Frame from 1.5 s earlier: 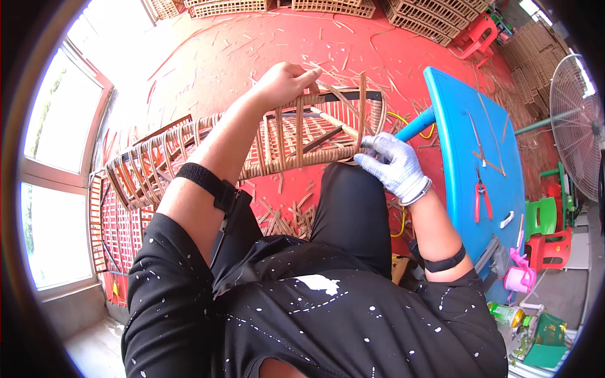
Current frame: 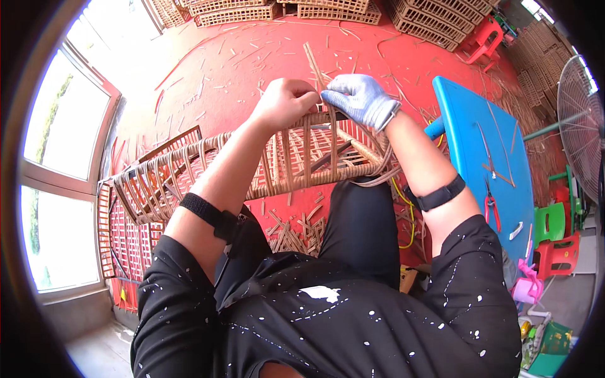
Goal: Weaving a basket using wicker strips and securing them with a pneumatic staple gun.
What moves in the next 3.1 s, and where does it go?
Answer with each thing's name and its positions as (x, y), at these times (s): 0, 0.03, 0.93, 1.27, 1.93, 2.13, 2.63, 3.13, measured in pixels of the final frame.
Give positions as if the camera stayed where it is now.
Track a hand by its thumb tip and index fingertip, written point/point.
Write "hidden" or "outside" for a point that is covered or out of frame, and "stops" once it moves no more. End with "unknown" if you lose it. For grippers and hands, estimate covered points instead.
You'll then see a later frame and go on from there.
woven wicker basket frame: (272, 161) (272, 160) (270, 165) (271, 163) (268, 163) (267, 163) (245, 165) (244, 177)
long tan wicker strip: (319, 77) (319, 75) (319, 87) (332, 99) (373, 106) (390, 184) (368, 209) (351, 155)
left hand: (315, 96)/(314, 101) (314, 95)/(314, 100) (328, 117)/(326, 103) (329, 121)/(323, 110) (333, 116)/(325, 121) (333, 116)/(323, 121) (307, 119)/(298, 121) (319, 133)/(315, 132)
right hand: (323, 97)/(327, 97) (323, 96)/(325, 96) (325, 104)/(334, 105) (341, 97)/(347, 98) (338, 151)/(341, 136) (389, 189)/(395, 166) (390, 224)/(391, 215) (343, 192)/(337, 182)

